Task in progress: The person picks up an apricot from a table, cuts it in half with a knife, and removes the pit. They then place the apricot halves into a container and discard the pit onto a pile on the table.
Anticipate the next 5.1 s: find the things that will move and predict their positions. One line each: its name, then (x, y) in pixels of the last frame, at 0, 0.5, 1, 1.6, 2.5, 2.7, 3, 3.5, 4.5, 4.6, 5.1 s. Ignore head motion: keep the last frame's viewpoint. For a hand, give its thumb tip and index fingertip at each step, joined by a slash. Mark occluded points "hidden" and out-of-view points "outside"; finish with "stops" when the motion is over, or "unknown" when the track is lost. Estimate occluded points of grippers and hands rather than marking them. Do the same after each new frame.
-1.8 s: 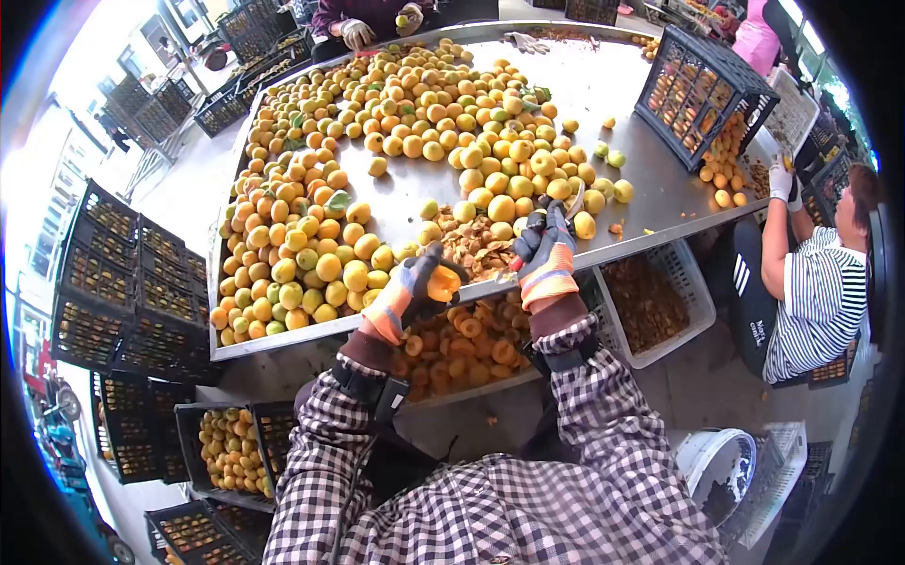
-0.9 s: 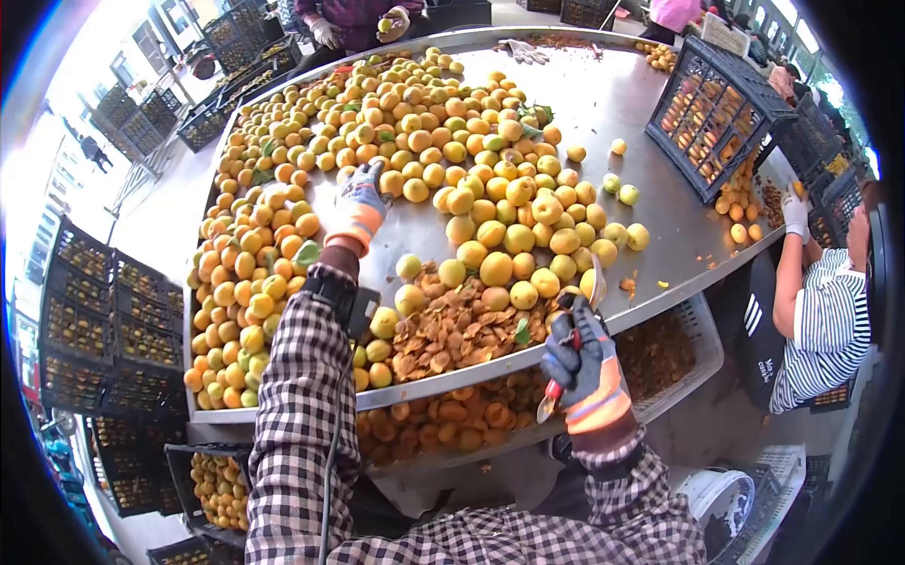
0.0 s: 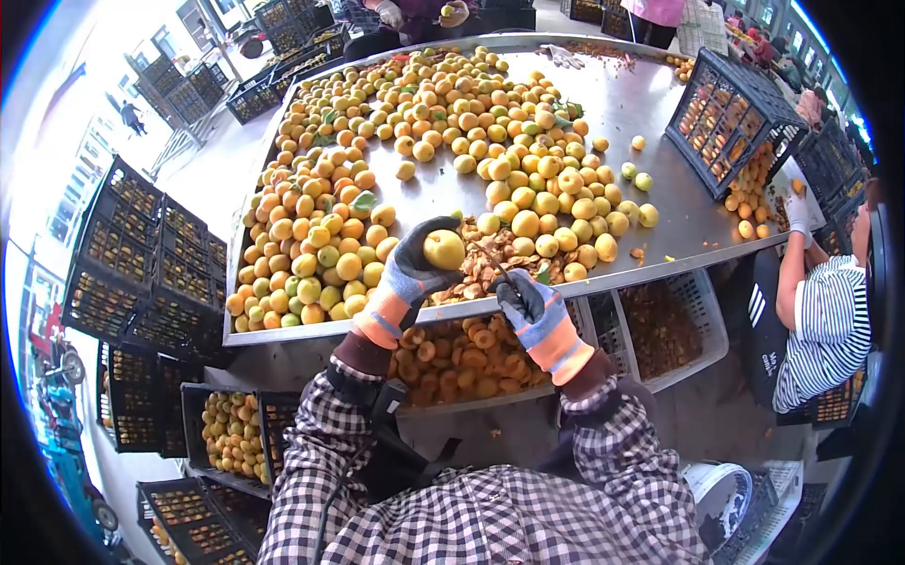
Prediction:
red-handled curved pitting knife: (506, 280) (477, 286) (479, 289) (474, 292) (473, 294) (470, 290) (473, 290) (479, 286) (475, 290) (475, 292) (481, 295)
yellow apricot: (444, 250) (439, 264) (445, 265) (443, 271) (457, 265) (455, 263) (459, 264) (465, 262) (456, 275) (455, 278) (455, 285)
left hand: (465, 281)/(452, 220) (455, 290)/(448, 244) (457, 287)/(452, 246) (454, 290)/(457, 257) (454, 264)/(473, 257) (457, 264)/(467, 251) (438, 249)/(475, 259) (462, 265)/(465, 251) (463, 294)/(458, 259) (462, 297)/(456, 259) (451, 308)/(455, 266)
right hand: (499, 305)/(498, 281) (475, 311)/(478, 288) (473, 310)/(474, 281) (468, 312)/(473, 287) (468, 312)/(471, 283) (467, 301)/(473, 287) (463, 300)/(466, 285) (475, 292)/(481, 277) (457, 305)/(460, 258) (455, 308)/(461, 261) (464, 309)/(469, 260)

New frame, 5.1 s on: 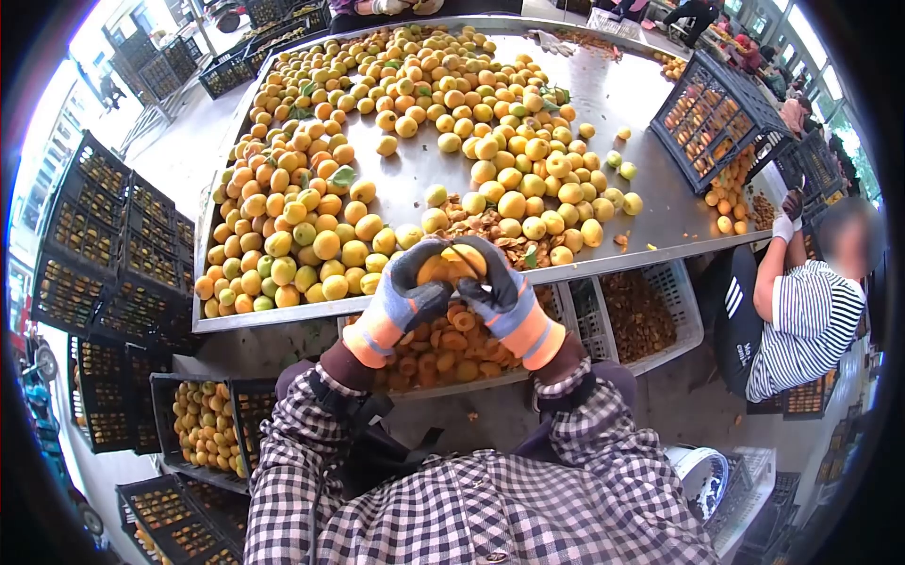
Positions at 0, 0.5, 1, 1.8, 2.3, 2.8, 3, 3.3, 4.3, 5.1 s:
red-handled curved pitting knife: (478, 277) (485, 281) (483, 266) (476, 233) (536, 220) (539, 230) (531, 221) (534, 216) (518, 226) (464, 234)
yellow apricot: (450, 266) (415, 241) (450, 257) (416, 237) (450, 266) (457, 279) (459, 282) (464, 283) (463, 269) (413, 223)
left hand: (446, 290)/(449, 246) (418, 244)/(424, 218) (448, 273)/(459, 233) (426, 248)/(425, 215) (469, 283)/(466, 251) (477, 296)/(471, 264) (480, 298)/(474, 267) (479, 302)/(480, 269) (482, 290)/(476, 252) (426, 223)/(426, 213)
right hand: (459, 291)/(467, 240) (466, 293)/(463, 249) (461, 265)/(469, 245) (462, 227)/(472, 209) (540, 191)/(518, 181) (520, 205)/(509, 194) (521, 203)/(505, 195) (532, 193)/(509, 189) (530, 195)/(516, 202) (429, 231)/(443, 216)

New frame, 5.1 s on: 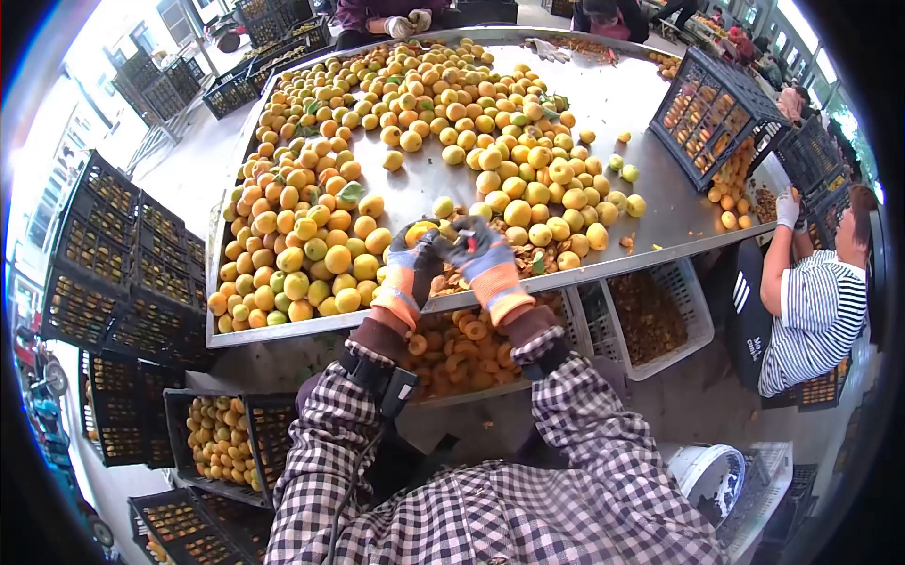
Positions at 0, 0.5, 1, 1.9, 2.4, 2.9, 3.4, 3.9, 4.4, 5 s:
red-handled curved pitting knife: (471, 243) (509, 239) (523, 236) (513, 247) (492, 262) (472, 278) (466, 280) (467, 284) stops
yellow apricot: (421, 234) (459, 296) hidden hidden hidden hidden hidden hidden hidden hidden
yellow apricot: (372, 206) (372, 206) (372, 206) (397, 200) (457, 252) (427, 258) (428, 266) (431, 265) (441, 271) (440, 266)
left hand: (433, 234)/(434, 225) (467, 303)/(474, 290) (445, 295)/(450, 279) (396, 209)/(392, 184) (468, 272)/(459, 232) (446, 283)/(433, 233) (441, 288)/(438, 247) (446, 292)/(440, 246) (456, 293)/(453, 247) (456, 277)/(454, 245)
right hand: (437, 242)/(450, 227) (494, 241)/(504, 220) (503, 238)/(507, 226) (497, 252)/(496, 233) (469, 270)/(474, 233) (475, 290)/(473, 267) (474, 306)/(469, 278) (462, 303)/(468, 286) (464, 309)/(464, 286) (457, 303)/(459, 283)

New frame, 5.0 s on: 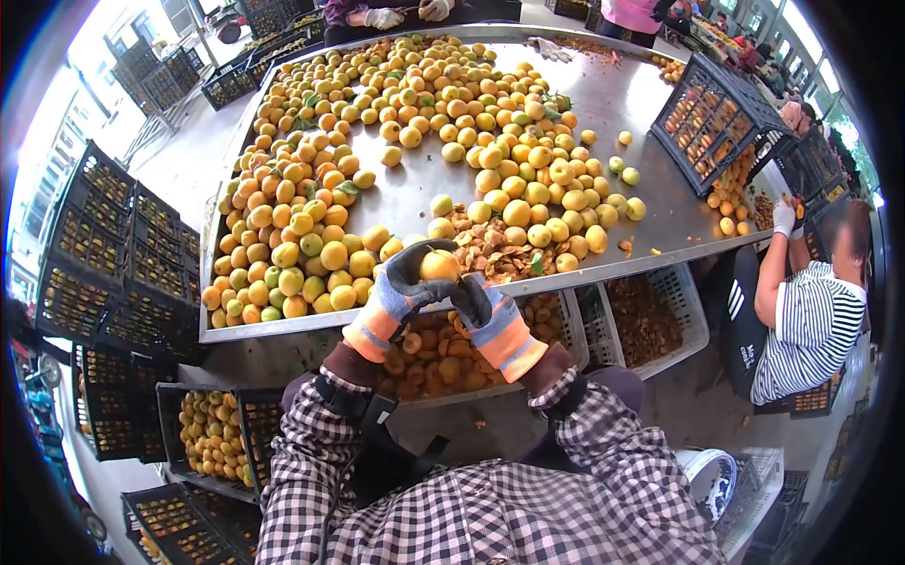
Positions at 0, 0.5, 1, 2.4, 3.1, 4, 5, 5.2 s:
red-handled curved pitting knife: (461, 288) (460, 288) (472, 277) (496, 301) (468, 268) (527, 240) (519, 244) (519, 246)
yellow apricot: (438, 267) (443, 257) (454, 261) (431, 263) (440, 258) (453, 293) (461, 298) (464, 300)
left hand: (455, 279)/(454, 245) (450, 257)/(459, 258) (461, 275)/(458, 244) (434, 269)/(434, 220) (451, 266)/(448, 225) (474, 300)/(472, 277) stops
right hand: (455, 305)/(457, 284) (449, 294)/(459, 283) (460, 286)/(470, 248) (492, 316)/(481, 280) (457, 272)/(454, 249) (518, 213)/(503, 205) (518, 214)/(503, 216) (523, 216)/(510, 219)

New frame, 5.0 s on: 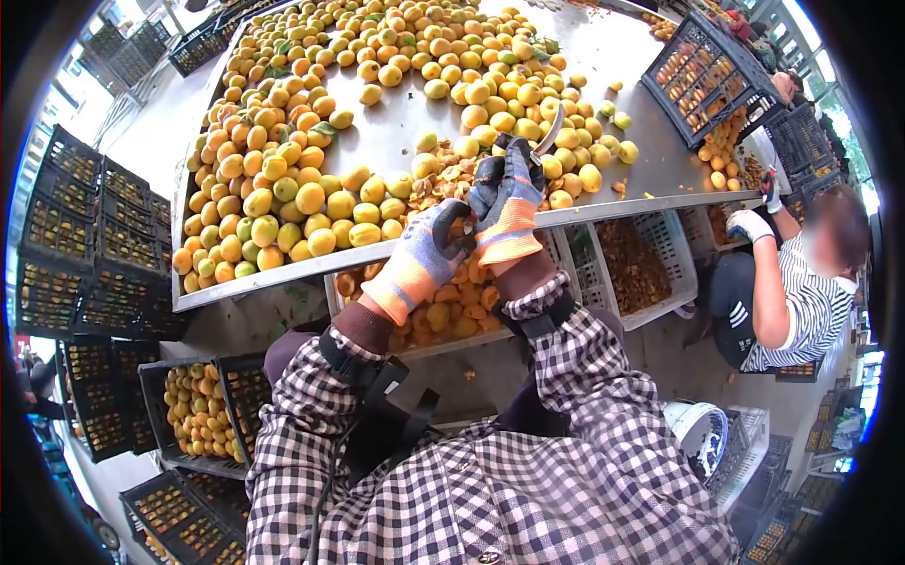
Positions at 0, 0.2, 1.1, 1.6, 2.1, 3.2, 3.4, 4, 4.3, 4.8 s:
red-handled curved pitting knife: (518, 172) (516, 177) (499, 194) (458, 163) (451, 166) (456, 164) (452, 164) (480, 153) (506, 155) (553, 165)
yellow apricot: (458, 229) (461, 230) (459, 240) (423, 187) hidden (428, 177) (429, 172) (426, 201) hidden hidden
left hand: (469, 242)/(469, 212) (470, 241)/(471, 212) (469, 247)/(475, 215) (435, 205)/(424, 153) (419, 195)/(422, 135) (419, 202)/(428, 144) (417, 201)/(426, 140) (433, 226)/(439, 182) (459, 307)/(473, 280) (450, 310)/(454, 282)
right hand: (516, 140)/(500, 142) (520, 145)/(505, 148) (512, 160)/(496, 167) (421, 159)/(438, 151) (419, 188)/(431, 161) (433, 183)/(440, 155) (418, 181)/(435, 159) (455, 161)/(467, 139) (482, 160)/(489, 147) (531, 168)/(535, 159)

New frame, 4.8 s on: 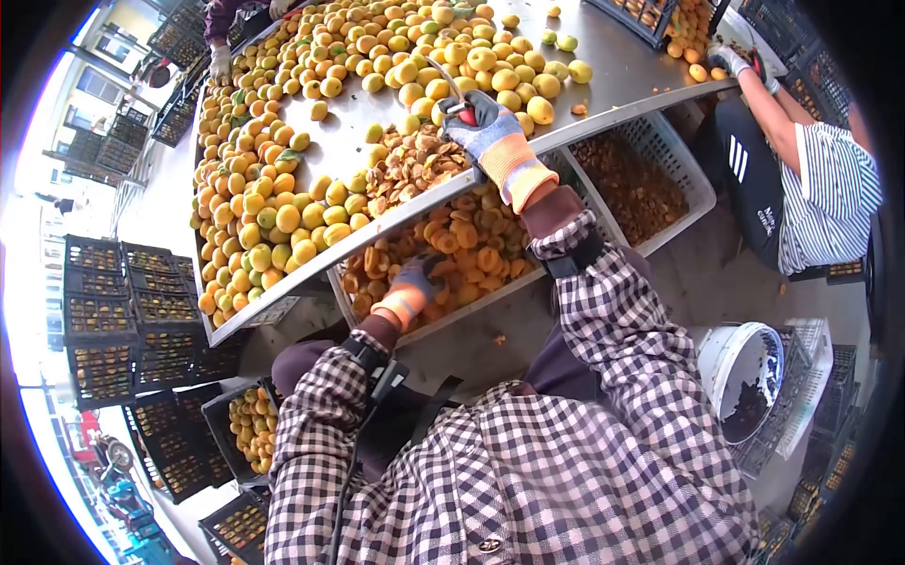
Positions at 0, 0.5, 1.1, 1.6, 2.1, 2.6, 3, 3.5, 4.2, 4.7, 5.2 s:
red-handled curved pitting knife: (465, 112) (454, 243) (484, 235) (480, 237) (486, 239) (510, 199) (506, 195) (642, 223) hidden hidden hidden
small apricot piece: hidden hidden hidden hidden hidden hidden hidden (582, 346) hidden hidden (633, 341)
left hand: (444, 283)/(443, 254) (441, 285)/(424, 251) (406, 270)/(416, 273) (436, 260)/(437, 252) (436, 202)/(439, 200) (461, 202)/(457, 181) (464, 198)/(468, 179) (520, 336)/(521, 338) (517, 355)/(516, 347) (510, 352)/(508, 344) (509, 349)/(511, 337)
right hand: (440, 124)/(447, 114) (452, 262)/(455, 260) (483, 237)/(486, 239) (475, 250)/(476, 253) (480, 218)/(469, 219) (508, 175)/(498, 174) (503, 171)/(495, 170) (648, 186)/(634, 176) (697, 308)/(695, 300) (565, 395)/(573, 389) (608, 345)/(620, 341)

